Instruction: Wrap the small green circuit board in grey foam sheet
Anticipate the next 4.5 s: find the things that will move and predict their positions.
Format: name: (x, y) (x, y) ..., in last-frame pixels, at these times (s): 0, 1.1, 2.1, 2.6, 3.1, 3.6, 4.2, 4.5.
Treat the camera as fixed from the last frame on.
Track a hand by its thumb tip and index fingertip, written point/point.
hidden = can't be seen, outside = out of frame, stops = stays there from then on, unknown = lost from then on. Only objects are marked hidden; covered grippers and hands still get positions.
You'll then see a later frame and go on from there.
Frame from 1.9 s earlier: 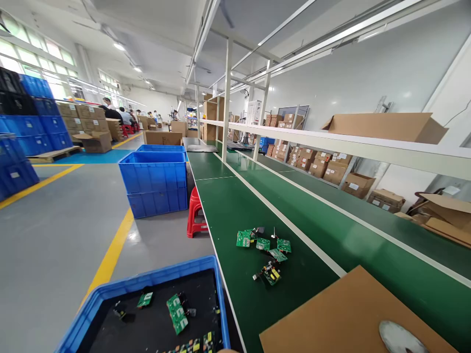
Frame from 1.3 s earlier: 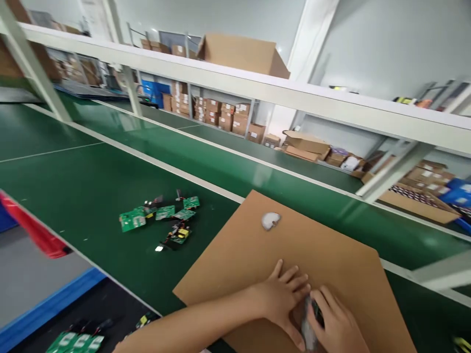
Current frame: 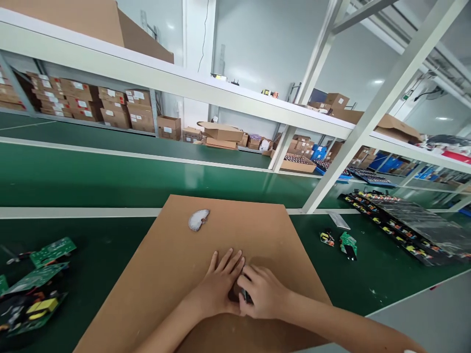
small green circuit board with yellow transformer: (247, 296) (252, 279) (258, 310) (259, 287) (261, 294) (254, 269) stops
right hand: (243, 289)/(241, 285) (251, 283)/(252, 286) (252, 307)/(255, 307) (254, 268)/(255, 287) (256, 259)/(250, 293) (261, 292)/(258, 262) (251, 291)/(254, 258) (260, 264)/(255, 251)

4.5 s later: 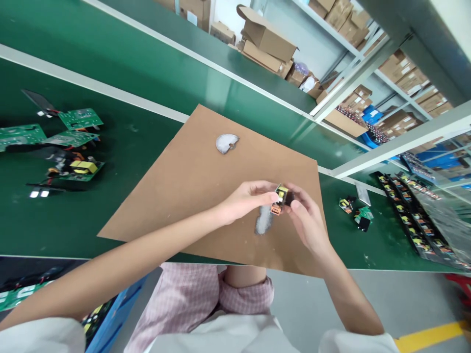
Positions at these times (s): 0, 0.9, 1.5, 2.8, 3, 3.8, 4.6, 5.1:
small green circuit board with yellow transformer: (281, 199) (273, 216) (271, 220) (283, 211) (280, 209) (277, 196) (276, 202) (276, 208)
left hand: (280, 197)/(284, 192) (260, 238)/(268, 199) (259, 239)/(266, 199) (281, 226)/(283, 207) (280, 208)/(277, 215) (273, 190)/(282, 202) (279, 217)/(273, 204) (280, 222)/(275, 203)
right hand: (292, 200)/(285, 187) (267, 221)/(270, 209) (263, 229)/(269, 211) (273, 228)/(287, 188) (277, 220)/(290, 186) (279, 209)/(286, 196) (280, 202)/(272, 184) (269, 216)/(271, 191)

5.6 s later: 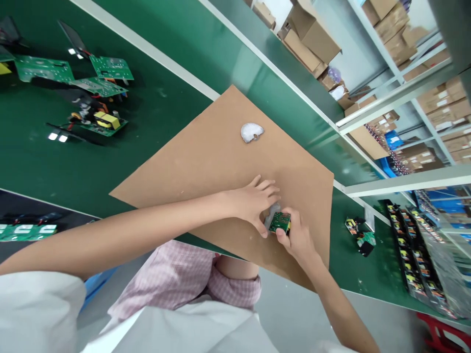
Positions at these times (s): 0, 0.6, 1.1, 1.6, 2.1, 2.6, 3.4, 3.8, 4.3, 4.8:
small green circuit board with yellow transformer: (280, 223) (280, 218) (277, 229) (282, 210) (280, 225) (279, 220) (285, 205) (283, 207) (273, 226) (285, 198)
left hand: (269, 240)/(281, 201) (266, 234)/(280, 199) (265, 234)/(280, 200) (266, 235)/(280, 199) (266, 236)/(280, 200) (266, 236)/(280, 201) (268, 235)/(280, 198) (266, 233)/(280, 194) (270, 229)/(280, 193) (268, 227)/(280, 193)
right hand: (278, 226)/(282, 213) (275, 222)/(280, 213) (274, 224)/(278, 215) (276, 217)/(280, 210) (275, 222)/(279, 213) (275, 221)/(279, 213) (279, 213)/(282, 205) (276, 212)/(282, 204) (264, 222)/(274, 208) (273, 208)/(282, 199)

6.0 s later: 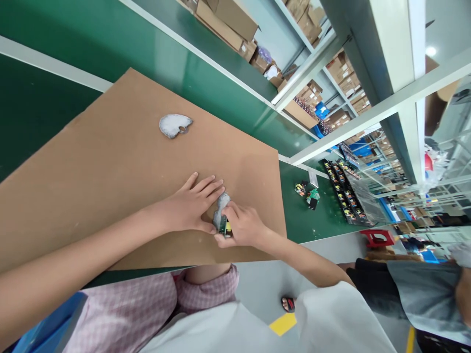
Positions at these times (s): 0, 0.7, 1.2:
small green circuit board with yellow transformer: (225, 227) (227, 216) (226, 208)

